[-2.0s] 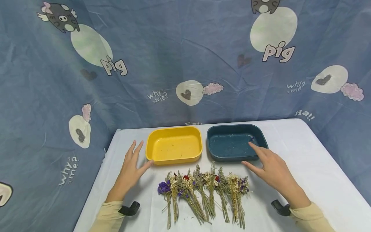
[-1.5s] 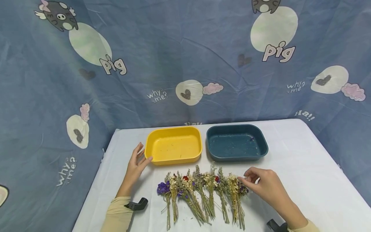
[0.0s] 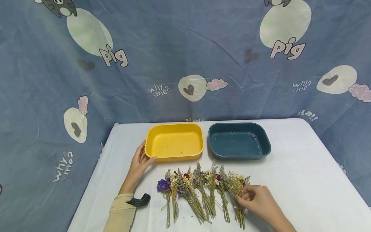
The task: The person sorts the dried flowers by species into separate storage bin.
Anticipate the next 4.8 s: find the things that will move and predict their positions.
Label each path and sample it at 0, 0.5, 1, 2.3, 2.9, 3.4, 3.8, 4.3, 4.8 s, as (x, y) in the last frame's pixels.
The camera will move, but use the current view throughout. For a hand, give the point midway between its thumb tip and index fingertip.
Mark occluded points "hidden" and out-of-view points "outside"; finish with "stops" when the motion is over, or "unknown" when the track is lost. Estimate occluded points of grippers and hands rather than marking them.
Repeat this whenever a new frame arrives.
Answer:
cream dried flower bunch: (237, 187) (241, 187) (239, 189) (230, 191) (230, 179) (217, 168) (207, 159) (191, 151) (179, 140)
right hand: (232, 198) (234, 195) (232, 192) (231, 196) (228, 185) (216, 172) (205, 163) (191, 154) (178, 143)

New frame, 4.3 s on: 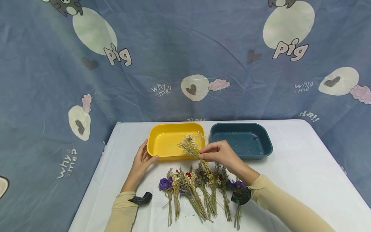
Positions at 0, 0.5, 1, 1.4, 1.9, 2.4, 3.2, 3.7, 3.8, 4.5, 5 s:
cream dried flower bunch: (194, 150) (181, 139) (169, 135) (165, 138) (165, 140) stops
right hand: (194, 154) (181, 142) (169, 137) (163, 141) (165, 145) (165, 145) (171, 137) (187, 147) (192, 152) (210, 179) (207, 193)

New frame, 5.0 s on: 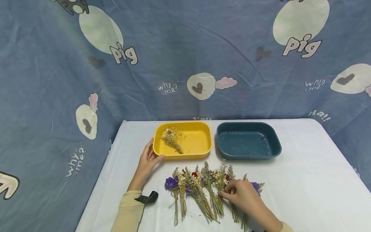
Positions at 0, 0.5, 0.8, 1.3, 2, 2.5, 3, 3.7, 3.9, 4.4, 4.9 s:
cream and red dried flower bunch: (220, 184) (220, 183) (224, 183) (218, 183) (217, 179) (213, 170) (206, 162) (197, 147) (194, 143) (183, 137) (176, 135)
right hand: (214, 193) (215, 193) (218, 192) (215, 189) (216, 182) (212, 176) (205, 167) (195, 154) (192, 149) (182, 141) (174, 137)

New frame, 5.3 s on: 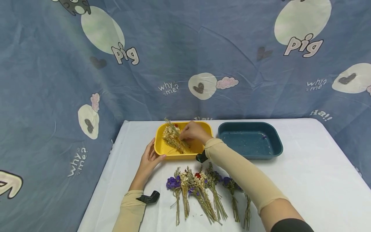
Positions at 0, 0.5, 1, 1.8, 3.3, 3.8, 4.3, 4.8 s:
right hand: (176, 139) (180, 140) (178, 143) (178, 137) (199, 191) (199, 194) (201, 192) (201, 189)

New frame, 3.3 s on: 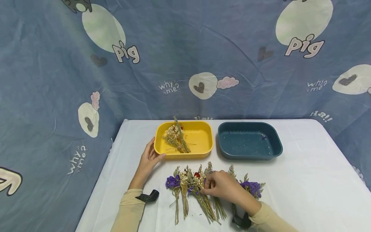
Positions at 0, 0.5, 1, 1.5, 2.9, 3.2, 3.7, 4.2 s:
cream and red dried flower bunch: (200, 186) (201, 186) (205, 185) (205, 182) (203, 172) (202, 165) (198, 147) (189, 133)
right hand: (198, 191) (199, 193) (201, 192) (200, 189) (198, 178) (197, 171) (193, 154) (184, 139)

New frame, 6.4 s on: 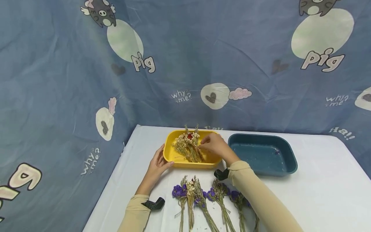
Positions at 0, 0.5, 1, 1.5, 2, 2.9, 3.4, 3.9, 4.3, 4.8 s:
cream and red dried flower bunch: (191, 193) (191, 193) (191, 193) (191, 193) (193, 194) (194, 195) (194, 192) (197, 181) (200, 176) (198, 156)
right hand: (194, 146) (197, 159) (188, 196) (183, 209) (187, 207) (190, 203) (191, 199) (194, 187) (196, 183) (195, 162)

